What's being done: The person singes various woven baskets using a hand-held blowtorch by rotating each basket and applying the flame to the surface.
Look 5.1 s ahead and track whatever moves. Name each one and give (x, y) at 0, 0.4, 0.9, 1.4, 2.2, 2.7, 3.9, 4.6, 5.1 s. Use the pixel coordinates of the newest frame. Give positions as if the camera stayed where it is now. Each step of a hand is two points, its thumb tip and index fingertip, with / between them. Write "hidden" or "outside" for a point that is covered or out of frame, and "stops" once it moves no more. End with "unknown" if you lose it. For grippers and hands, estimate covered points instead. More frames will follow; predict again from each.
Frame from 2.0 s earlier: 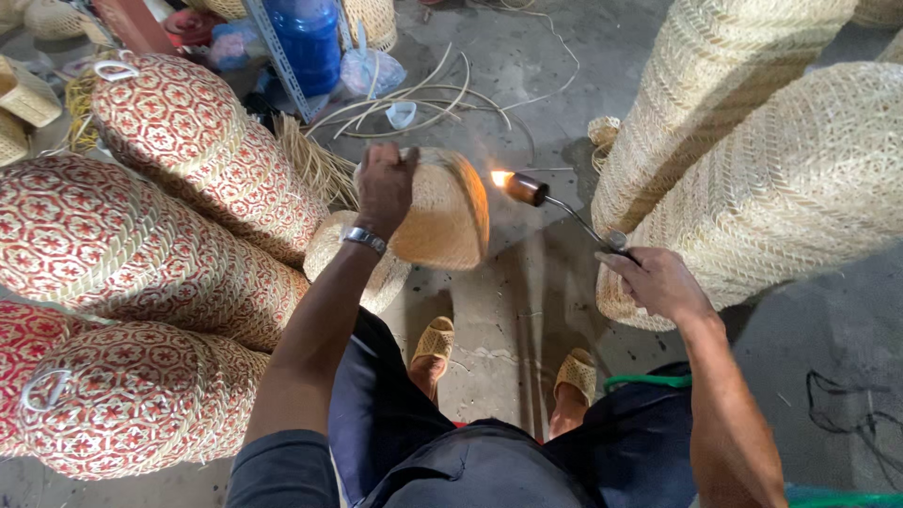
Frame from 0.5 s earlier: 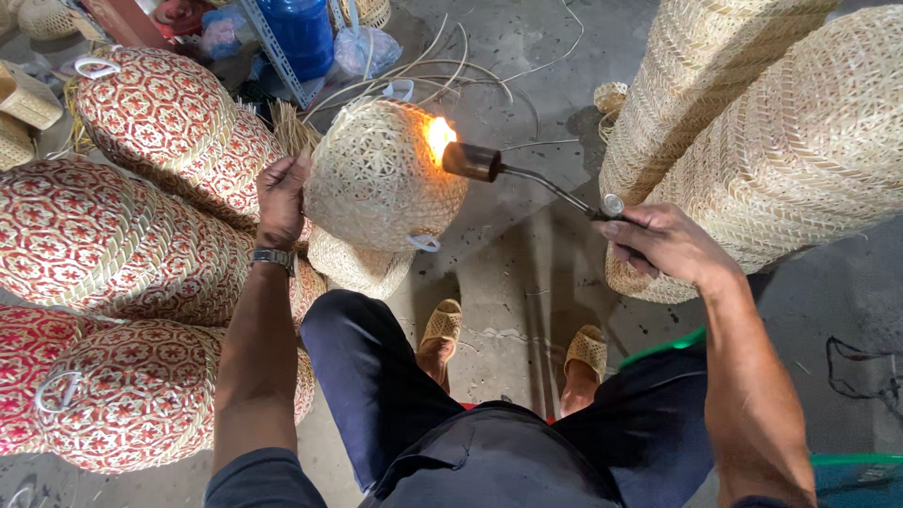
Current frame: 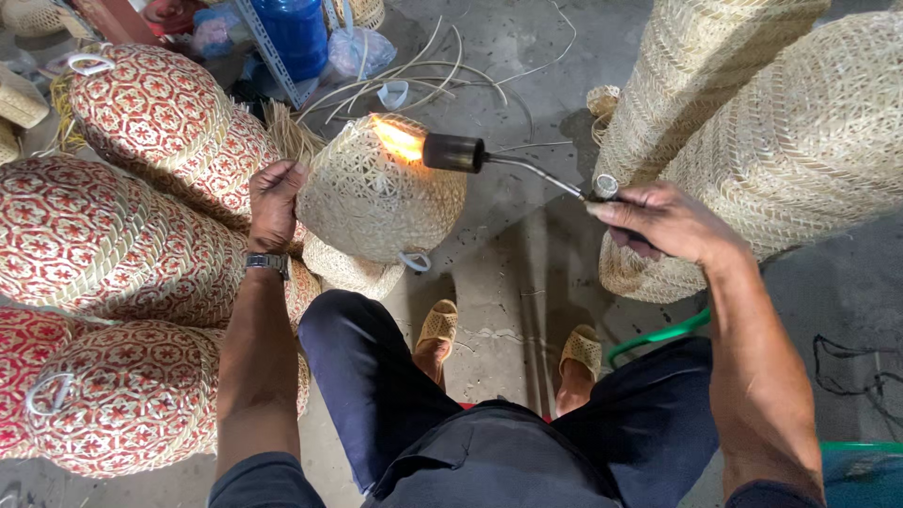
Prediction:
gas blowtorch: (529, 165) (560, 159) (544, 146) (549, 155) (552, 170) (542, 197) (515, 159) (516, 201) (544, 166)
woven basket with white loop: (381, 186) (373, 173) (371, 173) (365, 179) (364, 136) (370, 126) (402, 137) (376, 145) (377, 117)
left hand: (303, 165)/(306, 166) (273, 159)/(278, 162) (274, 170)/(286, 164) (266, 172)/(282, 168) (307, 175)/(328, 159) (303, 170)/(324, 156) (357, 169)/(366, 180) (343, 182)/(353, 171) (321, 164)/(333, 164)
right hand: (600, 214)/(617, 241) (615, 209)/(632, 239) (599, 195)/(619, 222) (608, 201)/(629, 229) (609, 218)/(624, 244) (594, 237)/(612, 263) (556, 209)/(577, 217) (567, 246)/(581, 246) (588, 212)/(594, 229)

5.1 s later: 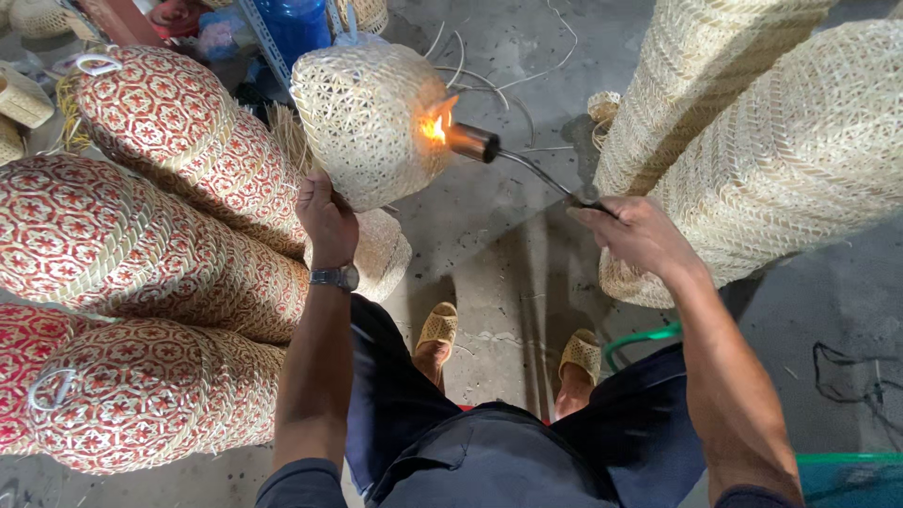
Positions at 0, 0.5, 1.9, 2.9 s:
gas blowtorch: (536, 169) (545, 159) (548, 176) (553, 145)
woven basket with white loop: (371, 124) (379, 124) (311, 181) (330, 217)
left hand: (316, 171)/(328, 171) (299, 156)/(312, 154) (285, 238)/(288, 235) (348, 251)/(308, 253)
right hand: (581, 214)/(588, 231) (602, 204)/(622, 231) (587, 224)/(595, 246) (584, 195)/(585, 207)

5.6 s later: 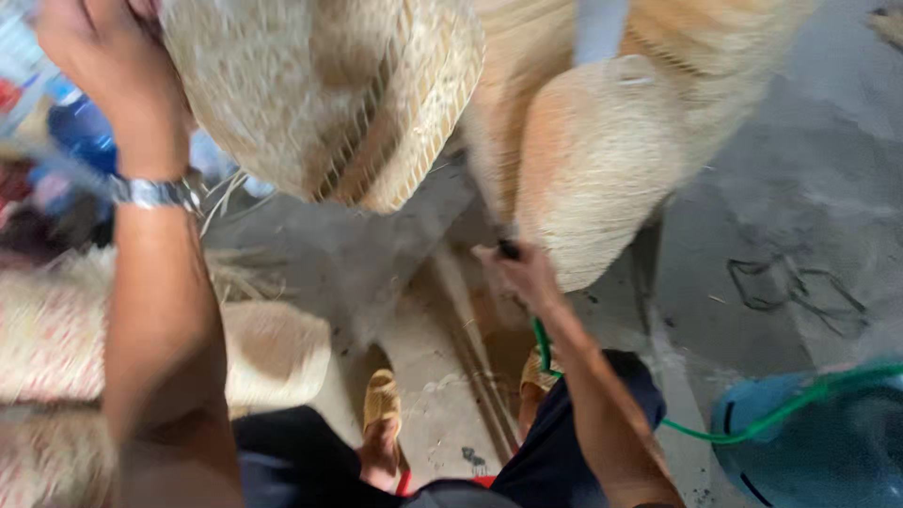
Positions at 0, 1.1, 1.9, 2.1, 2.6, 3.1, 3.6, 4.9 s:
gas blowtorch: (505, 243) (473, 183) (420, 217) (423, 208) (397, 235) (406, 301) (412, 294) (380, 329)
woven basket with white loop: hidden (287, 281) (369, 314) (371, 309) (382, 330) (417, 408) (433, 403) (414, 373)
square woven basket: hidden (339, 265) (428, 326) (428, 323) hidden hidden hidden hidden
right hand: (483, 249)/(493, 265) (455, 255)/(473, 255) (427, 286)/(441, 285) (428, 298)/(444, 293) (410, 321)/(421, 321) (413, 376)/(429, 371) (431, 375)/(442, 368) (417, 393)/(431, 373)

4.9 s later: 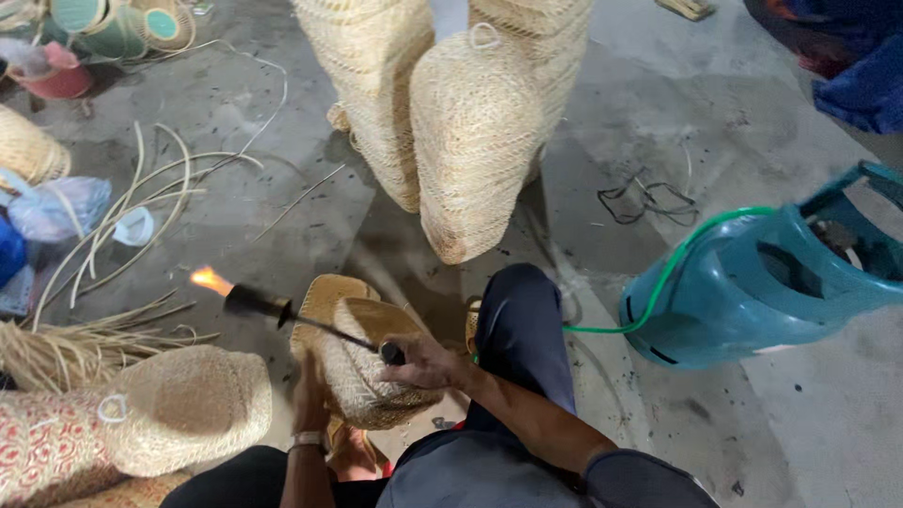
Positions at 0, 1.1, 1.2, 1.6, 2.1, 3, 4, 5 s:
gas blowtorch: (327, 329) (369, 238) (344, 233) (296, 271) (307, 255) hidden (275, 293) (249, 257)
woven basket with white loop: (370, 370) (360, 326) (352, 333) (363, 364) (381, 351) (362, 327) (59, 316) (80, 312)
left hand: (321, 358)/(321, 344) (283, 350)/(290, 347) (273, 350)/(278, 353) (323, 337)/(310, 317) (350, 316)/(340, 304) (362, 381)/(349, 386) (119, 391)/(83, 401) (119, 394)/(80, 392)
right hand: (379, 377)/(388, 357) (409, 298)/(394, 302) (393, 305)/(387, 300) (326, 325)/(337, 318) (332, 314)/(344, 308) (324, 300)/(337, 298) (352, 304)/(353, 290) (314, 274)/(327, 258)

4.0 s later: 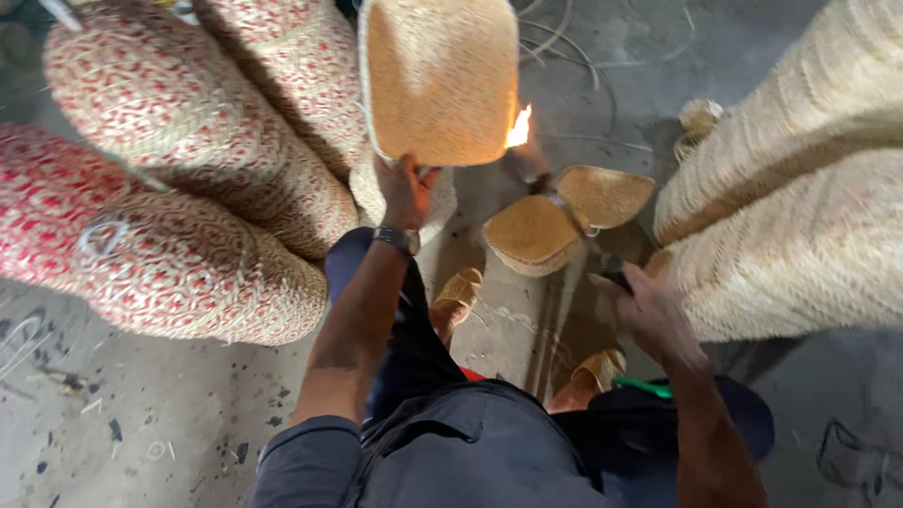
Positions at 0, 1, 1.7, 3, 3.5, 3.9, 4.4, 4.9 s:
gas blowtorch: (567, 212) (600, 176) (588, 125) (572, 146) (660, 125) (688, 118) (641, 150) (606, 195)
woven basket with white loop: (439, 78) (459, 90) (494, 116) (520, 156) (556, 172) (586, 212) (577, 251) (546, 203)
left hand: (411, 156)/(389, 138) (419, 161)/(405, 136) (440, 170)/(425, 139) (456, 185)/(443, 156) (513, 233)/(495, 209) (510, 219)/(484, 180) (500, 237)/(501, 220) (481, 230)/(485, 224)
right hand: (607, 282)/(612, 271) (624, 238)/(638, 235) (615, 196)/(626, 196) (614, 225)/(619, 222) (619, 214)/(629, 234) (664, 221)/(678, 233) (648, 240)/(673, 241) (628, 261)/(631, 255)

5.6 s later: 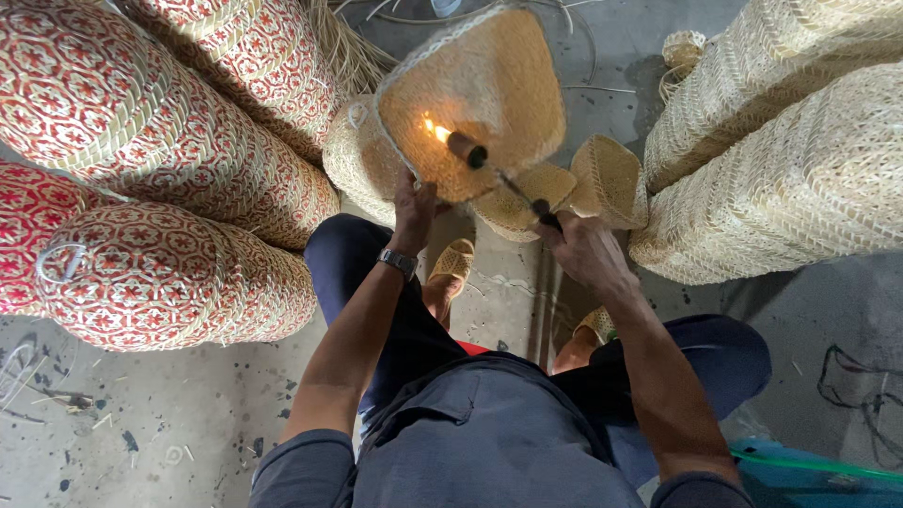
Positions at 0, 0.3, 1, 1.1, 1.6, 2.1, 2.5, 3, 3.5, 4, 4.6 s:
gas blowtorch: (508, 183) (511, 173) (525, 158) (533, 165) (538, 174) (562, 173) (585, 151) (602, 123) (562, 179) (524, 172) (541, 181)
woven basket with white loop: (470, 102) (458, 94) (434, 87) (432, 88) (426, 80) (433, 82) (441, 81) (461, 105) (482, 113) (507, 123) (494, 110)
left hand: (434, 182)/(429, 159) (425, 177)/(419, 155) (426, 181)/(402, 146) (426, 180)/(401, 144) (426, 176)/(397, 144) (425, 174)/(399, 143) (416, 164)/(392, 135) (423, 168)/(418, 148) (441, 174)/(437, 154) (456, 177)/(459, 165) (452, 172)/(450, 151)
right hand: (538, 228)/(554, 227) (542, 231)/(559, 225) (551, 219)/(564, 223) (558, 223)/(576, 229) (570, 234)/(585, 238) (598, 223)/(613, 227) (612, 214)/(624, 210) (624, 190)/(638, 192) (588, 217)/(599, 221) (553, 214)/(563, 216) (570, 219)/(585, 237)

